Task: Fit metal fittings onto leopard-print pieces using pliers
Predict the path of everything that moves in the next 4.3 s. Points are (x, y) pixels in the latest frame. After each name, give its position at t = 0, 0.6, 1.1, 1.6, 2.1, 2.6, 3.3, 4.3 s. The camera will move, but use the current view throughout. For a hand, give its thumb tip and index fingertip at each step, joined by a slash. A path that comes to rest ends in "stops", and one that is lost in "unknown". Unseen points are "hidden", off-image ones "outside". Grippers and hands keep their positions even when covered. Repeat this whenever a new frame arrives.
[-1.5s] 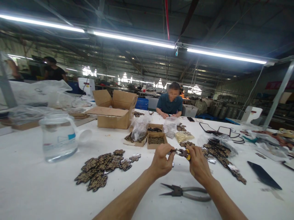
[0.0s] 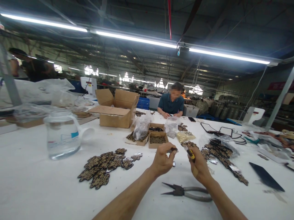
yellow and black pliers: (192, 156) (195, 154) (195, 154) (198, 153) (196, 155) (196, 155) (196, 156) (195, 158)
leopard-print piece: (174, 150) (176, 156) (178, 157) (177, 157) (177, 158) (177, 158) (180, 160) (183, 165)
left hand: (176, 152)/(178, 153) (184, 158)/(184, 158) (185, 160)/(185, 161) (184, 160)/(184, 162) (182, 160)/(183, 162) (182, 159)/(182, 160) (185, 162)/(186, 163) (187, 168)/(189, 169)
right hand: (190, 157)/(188, 152) (186, 157)/(187, 156) (187, 157)/(187, 158) (188, 156)/(189, 156) (185, 158)/(188, 157) (187, 157)/(189, 158) (188, 160)/(188, 160) (191, 166)/(190, 165)

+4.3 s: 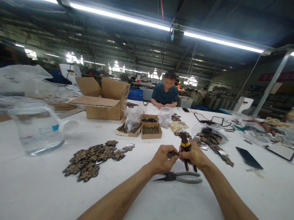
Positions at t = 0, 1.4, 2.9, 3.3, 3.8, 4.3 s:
leopard-print piece: (173, 155) (163, 143) (165, 144) (164, 143) (167, 146) (171, 149)
left hand: (177, 157)/(179, 158) (167, 144)/(168, 145) (168, 147)/(170, 147) (168, 145)/(169, 146) (170, 149)/(172, 149) (173, 152)/(175, 153)
right hand: (181, 155)/(180, 155) (181, 147)/(178, 139) (187, 150)/(180, 141) (183, 148)/(179, 144) (177, 147)/(176, 146) (177, 150)/(177, 149)

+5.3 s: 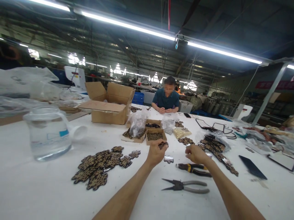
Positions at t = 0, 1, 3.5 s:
leopard-print piece: (163, 145) (164, 147) (165, 158)
left hand: (167, 146)/(168, 145) (167, 149)/(169, 149) (174, 162)/(174, 161)
right hand: (186, 157)/(185, 155) (173, 151)/(174, 152) (176, 160)/(177, 155)

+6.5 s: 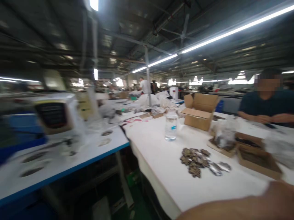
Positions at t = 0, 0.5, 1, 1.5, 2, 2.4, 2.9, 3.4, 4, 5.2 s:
leopard-print piece: hidden outside (293, 167) (279, 158) (292, 163) outside outside stops

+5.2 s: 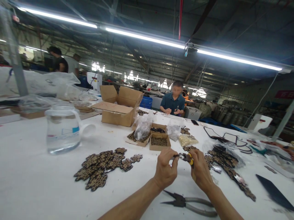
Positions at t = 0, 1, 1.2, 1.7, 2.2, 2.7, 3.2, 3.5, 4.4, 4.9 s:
yellow and black pliers: (189, 159) (189, 158) (190, 158) (189, 159) (189, 160) (189, 160) (189, 161) (191, 160) (193, 178) (195, 181)
leopard-print piece: (175, 156) (176, 156) (177, 156) (176, 157) (176, 157) (176, 157) (176, 157) (177, 158) (179, 158) (179, 162)
left hand: (178, 158)/(180, 158) (178, 158)/(180, 160) (178, 159)/(180, 161) (178, 158)/(180, 160) (178, 159)/(180, 161) (178, 159)/(180, 161) (178, 159)/(180, 160) (178, 159)/(181, 160) (182, 160)/(183, 160) (186, 163)/(185, 163)
right hand: (195, 162)/(188, 153) (194, 161)/(189, 152) (196, 161)/(190, 152) (195, 162)/(188, 154) (194, 161)/(189, 155) (194, 161)/(189, 156) (194, 161)/(189, 156) (196, 162)/(190, 152) (200, 180)/(194, 172) (189, 164)/(189, 158)

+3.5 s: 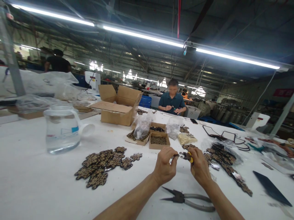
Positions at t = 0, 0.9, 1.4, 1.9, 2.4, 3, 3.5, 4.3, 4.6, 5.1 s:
yellow and black pliers: (189, 157) (192, 175) (193, 178) stops
leopard-print piece: (175, 155) (177, 156) (178, 159) (179, 159) (179, 161) (181, 171) (179, 172) (206, 168) (205, 167) hidden
leopard-print piece: hidden hidden hidden hidden hidden hidden hidden (124, 162) (118, 159) hidden
left hand: (177, 156)/(179, 158) (180, 157)/(182, 157) (184, 160)/(184, 160) (185, 160)/(186, 160) (185, 162)/(186, 161) (185, 168)/(185, 168) (184, 167)/(184, 168) (129, 158)/(132, 158) (115, 159)/(120, 157) unknown
right hand: (194, 159)/(188, 149) (198, 177)/(192, 169) (187, 161)/(188, 156) (189, 161)/(188, 159) (190, 163)/(190, 161) (191, 166)/(190, 163) (190, 167)/(191, 166) (206, 162)/(207, 163) (207, 164)/(208, 165) unknown

